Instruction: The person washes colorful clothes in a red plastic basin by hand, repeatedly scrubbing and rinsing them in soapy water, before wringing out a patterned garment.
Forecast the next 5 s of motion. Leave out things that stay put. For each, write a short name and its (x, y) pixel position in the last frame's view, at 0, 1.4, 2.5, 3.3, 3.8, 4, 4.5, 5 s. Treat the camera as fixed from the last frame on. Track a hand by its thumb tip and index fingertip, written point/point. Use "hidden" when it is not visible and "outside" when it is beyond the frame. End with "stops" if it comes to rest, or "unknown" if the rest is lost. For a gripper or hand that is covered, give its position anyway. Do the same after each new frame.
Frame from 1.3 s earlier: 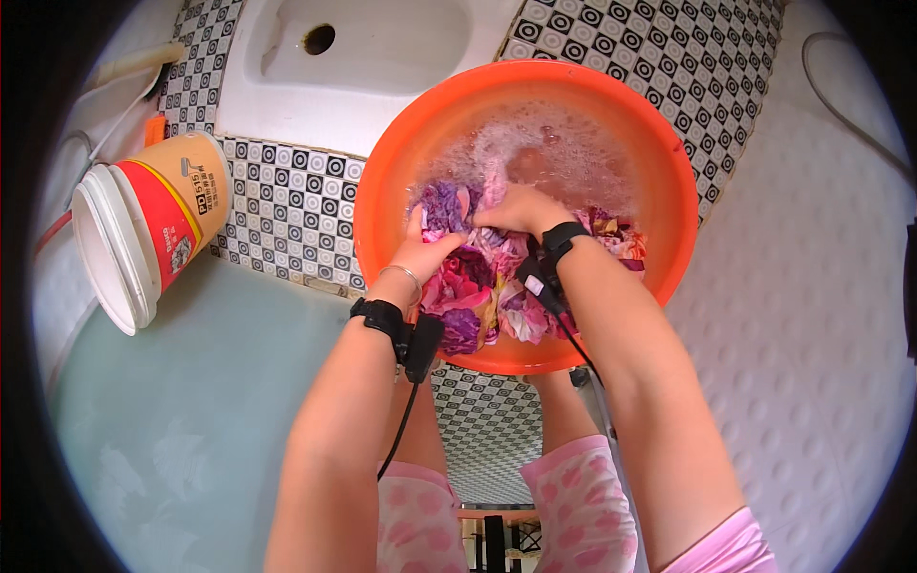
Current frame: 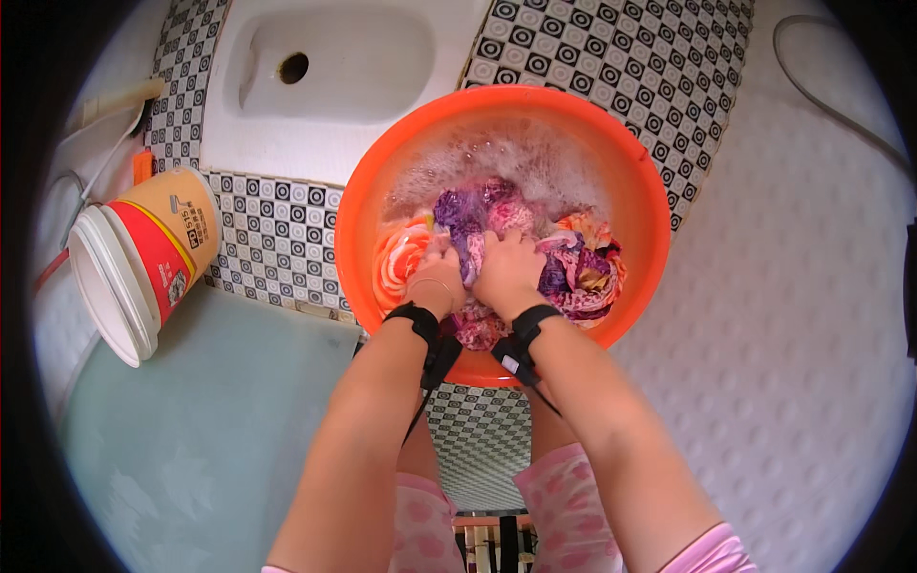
pink floral and leopard-print garment: (502, 258) (515, 262) (508, 274) outside (559, 525) (577, 535) outside hidden
left hand: (463, 290)/(445, 241) (510, 295)/(480, 286) (468, 335)/(455, 319) (631, 564)/(625, 507) (624, 551)/(646, 541) (638, 569)/(628, 505) (606, 507)/(615, 479) outside
right hand: (487, 268)/(496, 239) (519, 322)/(536, 315) (590, 296)/(597, 274) outside (652, 569)/(647, 557) (756, 544)/(724, 536) unknown

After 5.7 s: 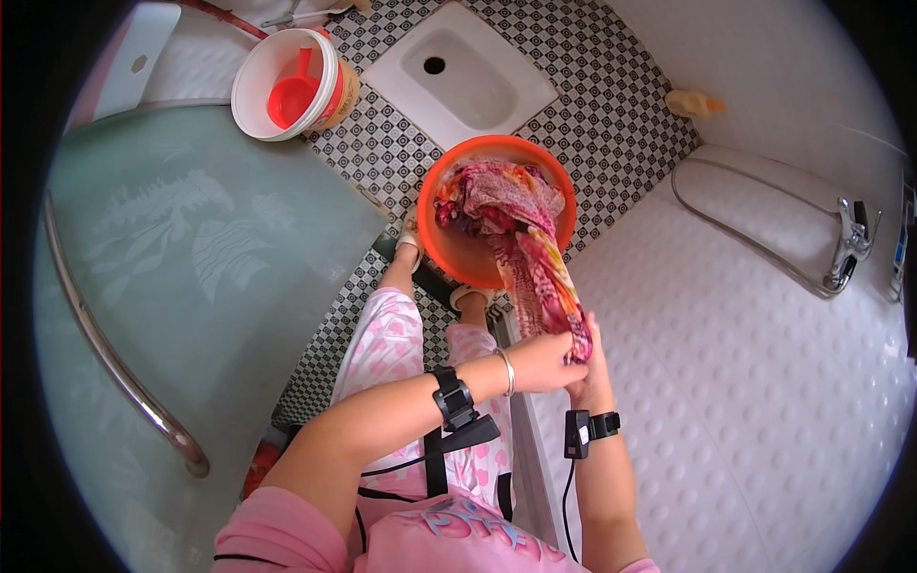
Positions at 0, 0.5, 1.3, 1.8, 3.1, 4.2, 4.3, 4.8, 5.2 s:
pink floral and leopard-print garment: (524, 246) (549, 256) (532, 253) (546, 255) (548, 254) (529, 246) (530, 246) (540, 247) (563, 265)
left hand: (582, 370)/(567, 357) (568, 299)/(587, 324) (515, 360)/(522, 355) (500, 297)/(524, 289) (549, 283)/(554, 278) (523, 304)/(513, 277) (519, 308)/(514, 278) (522, 337)/(517, 334) (539, 318)/(554, 294)
right hand: (585, 312)/(557, 304) (588, 368)/(588, 361) (545, 275)/(523, 286) (570, 317)/(554, 304) (548, 333)/(564, 315) (530, 316)/(540, 288) (537, 307)/(540, 290) (528, 298)/(534, 270) (571, 345)/(577, 308)

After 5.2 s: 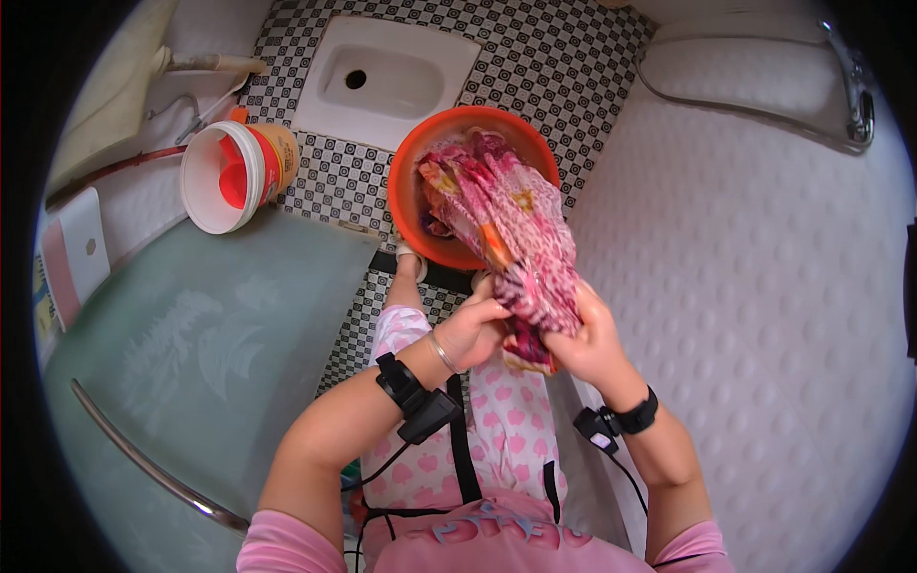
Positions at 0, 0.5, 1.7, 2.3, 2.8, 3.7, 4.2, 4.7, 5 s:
pink floral and leopard-print garment: (513, 236) (528, 250) (469, 238) (494, 230) (541, 281) (524, 266) (512, 235) (500, 240) (492, 249)
left hand: (508, 305)/(525, 268) (510, 252)/(540, 246) (483, 373)/(480, 365) (451, 331)/(471, 305) (492, 326)/(535, 322) (522, 255)/(540, 251) (496, 246)/(517, 237) (474, 212)/(523, 237) (503, 254)/(521, 274)
right hand: (550, 326)/(541, 283) (587, 384)/(560, 357) (498, 264)/(486, 278) (559, 273)/(539, 259) (625, 403)/(600, 344) (569, 391)/(559, 348) (574, 290)/(589, 262) (529, 336)/(520, 305) (530, 366)/(502, 346)

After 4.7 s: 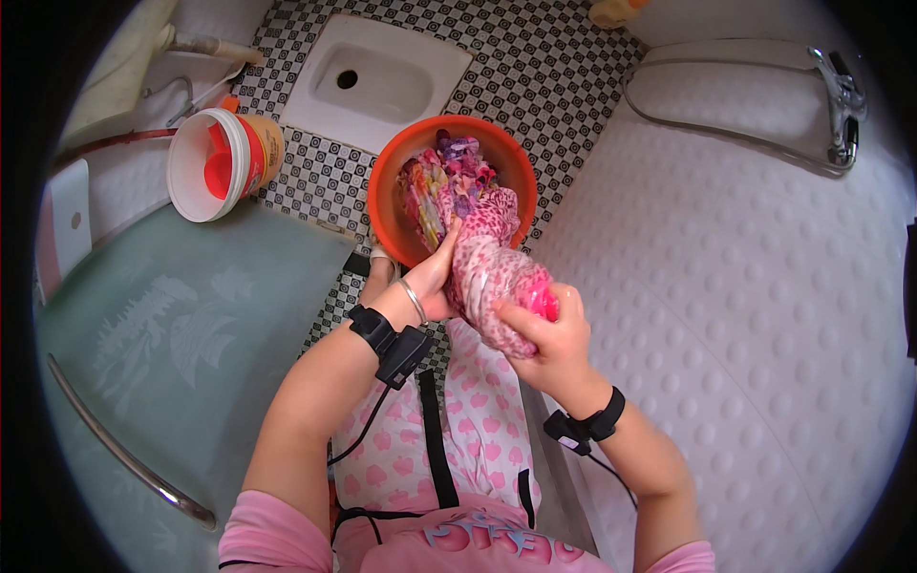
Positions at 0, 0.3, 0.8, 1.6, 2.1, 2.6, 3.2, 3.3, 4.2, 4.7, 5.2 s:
pink floral and leopard-print garment: (480, 244) (471, 252) (462, 251) (456, 264) (464, 256) (478, 241) (508, 272) (514, 270) (502, 259) (495, 275) (503, 281)
left hand: (457, 215)/(502, 243) (481, 259)/(497, 280) (500, 286)/(507, 308) (482, 315)/(479, 277) (472, 365)/(461, 323) (486, 361)/(495, 351) (449, 219)/(512, 249) (455, 203)/(520, 232) (463, 191)/(496, 207) (435, 223)/(503, 228) (475, 216)/(503, 224)
right hand: (505, 339)/(497, 306) (504, 368)/(478, 346) (492, 386)/(474, 381) (524, 300)/(529, 294) (499, 241)/(459, 250) (510, 291)/(488, 273) (554, 416)/(530, 336) (551, 438)/(525, 359) (573, 367)/(564, 347) (554, 424)/(536, 394) (569, 411)/(562, 392)

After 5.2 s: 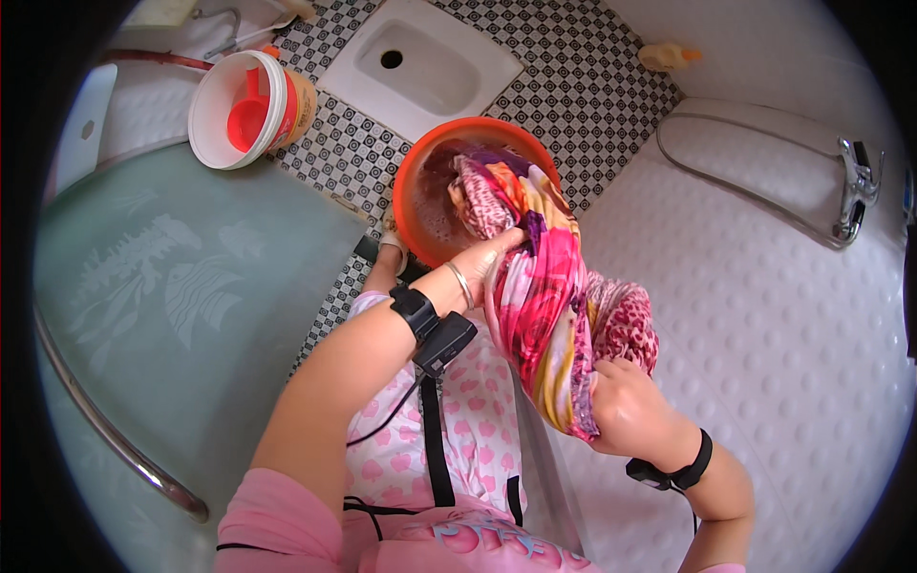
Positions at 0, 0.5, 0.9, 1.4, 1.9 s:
pink floral and leopard-print garment: (545, 294) (530, 294) (536, 285) (553, 301) (549, 236)
left hand: (522, 226)/(544, 239) (535, 264)/(517, 250) (484, 204)/(517, 229) (500, 230)/(553, 247) (522, 219)/(558, 218)
right hand: (591, 420)/(590, 403) (565, 396)/(567, 390) (594, 410)/(591, 395) (619, 469)/(612, 437) (593, 377)/(590, 342)

